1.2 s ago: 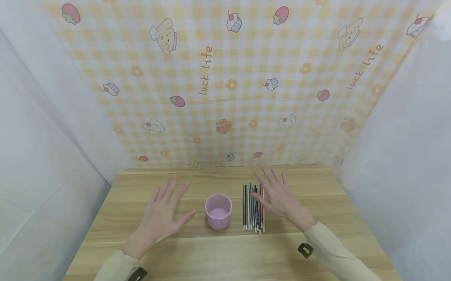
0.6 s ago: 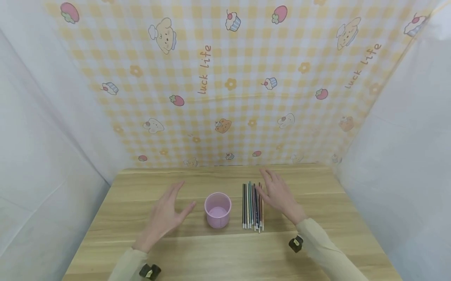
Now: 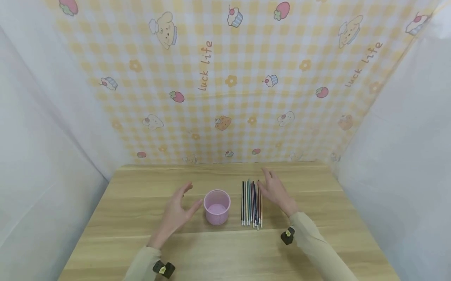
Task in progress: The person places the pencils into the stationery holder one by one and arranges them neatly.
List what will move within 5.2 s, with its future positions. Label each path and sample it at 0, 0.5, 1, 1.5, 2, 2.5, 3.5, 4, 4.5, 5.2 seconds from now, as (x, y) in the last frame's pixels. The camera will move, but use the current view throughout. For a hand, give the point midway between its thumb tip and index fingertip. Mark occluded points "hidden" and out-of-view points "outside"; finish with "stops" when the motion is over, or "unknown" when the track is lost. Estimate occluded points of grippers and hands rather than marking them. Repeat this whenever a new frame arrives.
yellow-orange pencil: (261, 205) (261, 205) (261, 205) (264, 205) (264, 205) (263, 204) (251, 189) (246, 183) (239, 178) (224, 177)
left hand: (193, 194) (204, 201) (211, 205) stops
right hand: (258, 176) (260, 181) (261, 188) (261, 193) (261, 193) (260, 187) (248, 171) (245, 163) (237, 156) (224, 160)

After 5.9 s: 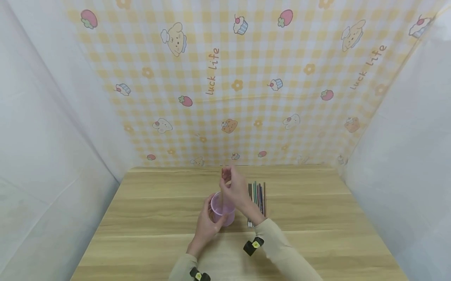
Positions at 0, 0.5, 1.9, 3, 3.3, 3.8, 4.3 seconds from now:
right hand: (219, 178) (216, 186) (237, 169) (262, 177) (264, 183) (263, 189) (265, 189)

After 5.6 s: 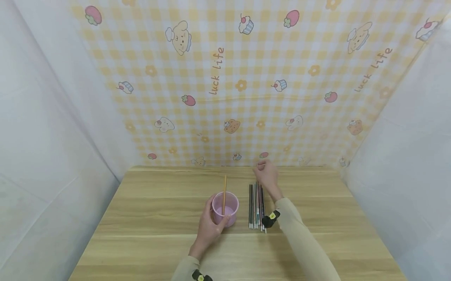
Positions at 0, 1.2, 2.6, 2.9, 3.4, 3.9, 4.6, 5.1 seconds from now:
dark red pencil: (258, 191) (232, 182) (227, 196) stops
right hand: (255, 167) (235, 158) (235, 180) (244, 176) (259, 181) (264, 191) stops

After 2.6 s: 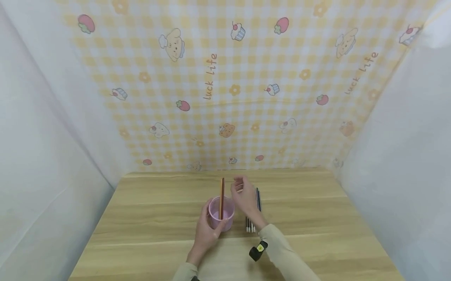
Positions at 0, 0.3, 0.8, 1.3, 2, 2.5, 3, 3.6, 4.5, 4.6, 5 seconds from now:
dark striped pencil: (261, 212) (261, 212) (261, 212) (261, 212) (267, 212) (267, 212) (265, 208) (257, 201) (232, 186) (230, 190) (226, 200)
right hand: (230, 184) (240, 179) (255, 183) (259, 193) (259, 196) (259, 194) (258, 188) (251, 178) (234, 170) (231, 174) (224, 186)

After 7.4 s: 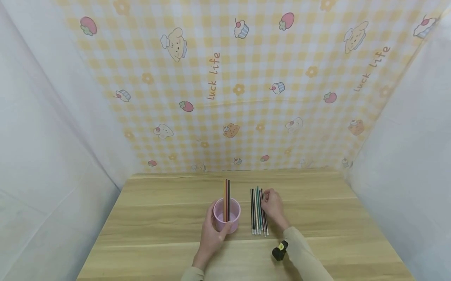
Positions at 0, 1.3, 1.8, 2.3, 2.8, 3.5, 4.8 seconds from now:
black striped pencil: (266, 213) (267, 211) (266, 207) (260, 202) (250, 192) (237, 185) (231, 200)
right hand: (262, 198) (262, 196) (261, 192) (256, 187) (249, 176) (236, 174) (238, 187)

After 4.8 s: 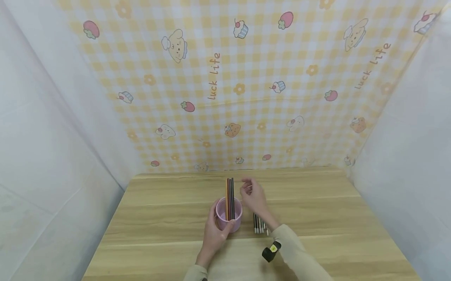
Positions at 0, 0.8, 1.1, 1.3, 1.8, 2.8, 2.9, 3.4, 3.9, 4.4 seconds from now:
red striped pencil: (265, 214) (265, 214) (265, 214) (265, 214) (266, 213) (270, 211) (270, 210) (266, 208) (261, 202) (253, 196)
right hand: (239, 186) (259, 183) (262, 187) (262, 191) (263, 196) (264, 195) (264, 194) (261, 189) (258, 182) (253, 177)

